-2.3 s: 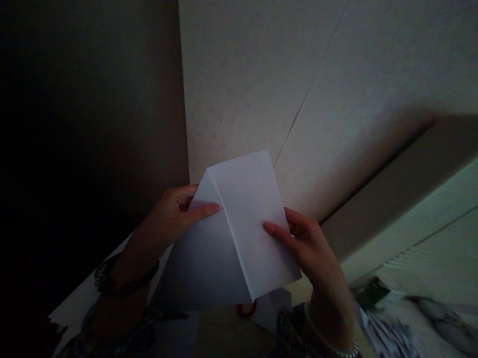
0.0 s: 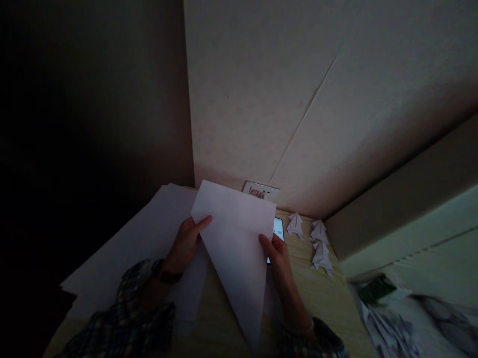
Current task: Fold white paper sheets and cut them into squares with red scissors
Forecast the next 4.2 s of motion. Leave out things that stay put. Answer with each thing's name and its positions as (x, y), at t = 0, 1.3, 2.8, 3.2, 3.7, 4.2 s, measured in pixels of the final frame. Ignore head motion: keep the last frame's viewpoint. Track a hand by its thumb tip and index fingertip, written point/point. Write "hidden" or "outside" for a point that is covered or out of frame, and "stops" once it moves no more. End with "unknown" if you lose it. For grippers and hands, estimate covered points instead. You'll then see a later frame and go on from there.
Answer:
folded white paper sheet: (238, 242) (248, 243) (239, 243) (239, 260) (227, 241) (235, 245)
left hand: (216, 216)/(215, 212) (214, 218)/(213, 214) (210, 218)/(208, 215) (205, 215)/(202, 214) (198, 209)/(190, 206) (210, 218)/(207, 204)
right hand: (259, 235)/(257, 241) (270, 234)/(266, 237) (266, 241)/(275, 254) (266, 242)/(265, 242) (259, 238)/(265, 235) (259, 240)/(262, 229)

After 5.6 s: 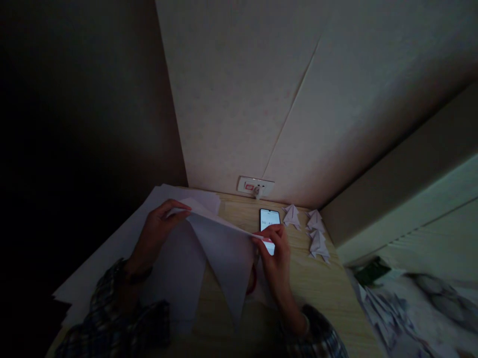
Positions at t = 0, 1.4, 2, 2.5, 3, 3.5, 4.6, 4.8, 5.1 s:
folded white paper sheet: (226, 251) (229, 280) (233, 287) (235, 269) (231, 257) (233, 254) (227, 290) stops
left hand: (193, 210)/(189, 211) (224, 236)/(227, 242) (228, 241)/(231, 251) (223, 233)/(221, 241) (220, 232)/(225, 236) (216, 236)/(225, 240) (232, 241)/(228, 246) stops
right hand: (256, 234)/(254, 238) (245, 239)/(244, 247) (240, 245)/(239, 253) (248, 244)/(246, 249) (248, 240)/(247, 245) (248, 239)/(247, 242) (236, 242)/(238, 248) (238, 244)/(243, 249) (243, 247)/(248, 251)

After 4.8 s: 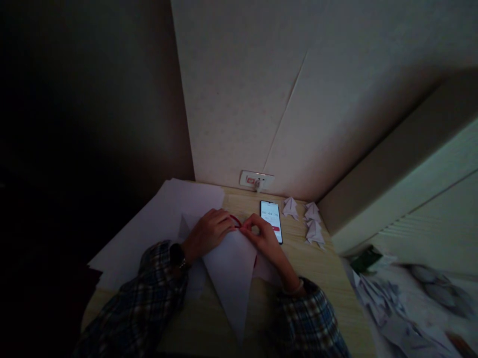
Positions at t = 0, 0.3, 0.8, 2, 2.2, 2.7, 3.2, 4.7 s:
folded white paper sheet: (229, 265) (231, 264) (230, 260) (249, 249) (254, 243) (245, 222) (235, 235) (220, 222)
left hand: (234, 225)/(231, 230) (234, 225)/(231, 231) (231, 221)/(229, 227) (219, 218)/(218, 225) (210, 212)/(209, 218) (208, 199)/(211, 204) (222, 207)/(220, 197) (212, 203)/(209, 195)
right hand: (240, 227)/(244, 231) (244, 228)/(248, 233) (250, 226)/(257, 232) (264, 218)/(269, 226) (272, 216)/(276, 224) (278, 209)/(277, 218) (261, 225)/(259, 228) (244, 225)/(251, 209)

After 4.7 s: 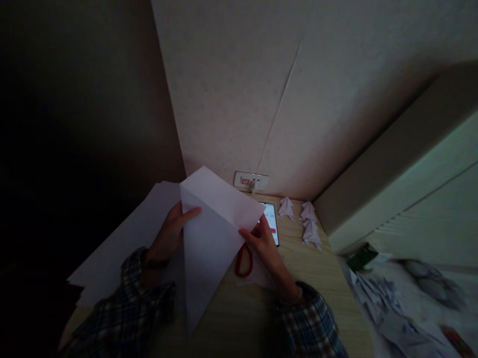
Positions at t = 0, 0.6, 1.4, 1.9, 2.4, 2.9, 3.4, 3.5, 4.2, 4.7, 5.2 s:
folded white paper sheet: (213, 227) (217, 224) (227, 219) (224, 220) (217, 227) (215, 229) (209, 230) (213, 228) (218, 224) (215, 228) (219, 217)
left hand: (204, 208)/(201, 199) (198, 202)/(195, 194) (200, 204)/(194, 196) (198, 201)/(195, 194) (191, 198)/(185, 203) (186, 198)/(183, 199) (178, 196)/(175, 200) (176, 196)/(175, 199) (176, 194)/(177, 197) (185, 200)/(179, 202) (199, 205)/(196, 198)
right hand: (239, 230)/(246, 212) (242, 226)/(247, 216) (253, 221)/(258, 216) (249, 224)/(248, 217) (240, 230)/(243, 234) (240, 231)/(244, 237) (238, 233)/(249, 244) (240, 231)/(250, 243) (245, 228)/(252, 238) (241, 231)/(250, 242) (245, 222)/(253, 238)

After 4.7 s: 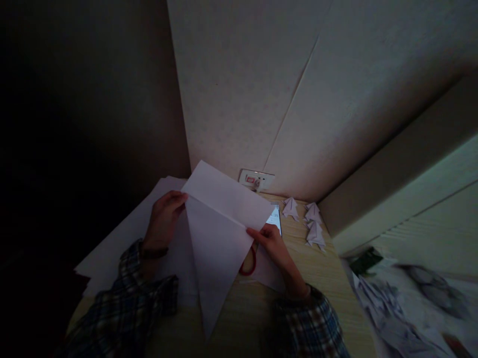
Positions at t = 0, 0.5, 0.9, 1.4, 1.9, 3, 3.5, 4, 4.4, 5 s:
folded white paper sheet: (220, 225) (224, 214) (221, 209) (198, 194) (192, 194) (209, 205) (232, 224) (220, 201) (203, 195) (211, 200)
red-handled scissors: (249, 259) (249, 259) (249, 259) (249, 259) (242, 236) (250, 227) (254, 229) (259, 232) (276, 210) (264, 215)
left hand: (190, 196)/(184, 197) (205, 202)/(202, 195) (217, 210)/(213, 204) (195, 196)/(188, 189) (189, 193)/(181, 187) (203, 202)/(202, 197) (223, 222)/(223, 215) (210, 209)/(208, 202) (199, 199)/(195, 192) (208, 204)/(204, 199)
right hand: (246, 229)/(254, 241) (250, 220)/(256, 237) (243, 225)/(245, 238) (251, 237)/(248, 241) (242, 255)/(246, 253) (250, 232)/(249, 235) unknown

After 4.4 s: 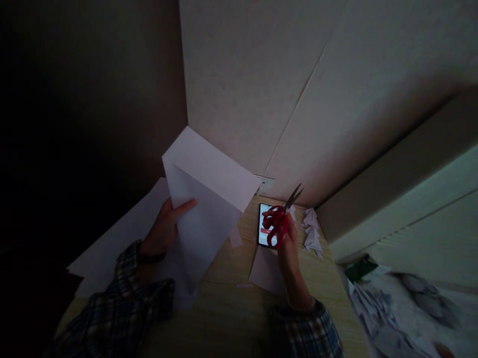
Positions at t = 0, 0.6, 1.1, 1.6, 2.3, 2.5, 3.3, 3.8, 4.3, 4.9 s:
folded white paper sheet: (205, 197) (212, 203) (224, 209) (215, 203) (262, 187) (262, 186) (259, 163) (237, 136) (231, 156) (232, 170)
red-handled scissors: (282, 216) (268, 220) (276, 229) (274, 229) (324, 229) (325, 229) (305, 226) (258, 238) (242, 238) (240, 234)
left hand: (201, 200)/(196, 194) (209, 206)/(205, 201) (218, 213)/(213, 207) (207, 206)/(204, 202) (210, 235)/(213, 211) (214, 230)/(216, 213) (239, 205)/(237, 206) (221, 179)/(219, 180) (219, 191)/(217, 201) (228, 206)/(221, 196)
right hand: (278, 218)/(273, 217) (256, 227)/(254, 219) (255, 228)/(264, 226) (252, 231)/(262, 224) (288, 211)/(303, 217) (287, 210)/(302, 217) (267, 210)/(284, 214) (241, 243)/(247, 241) (232, 245)/(232, 246) (233, 238)/(229, 245)

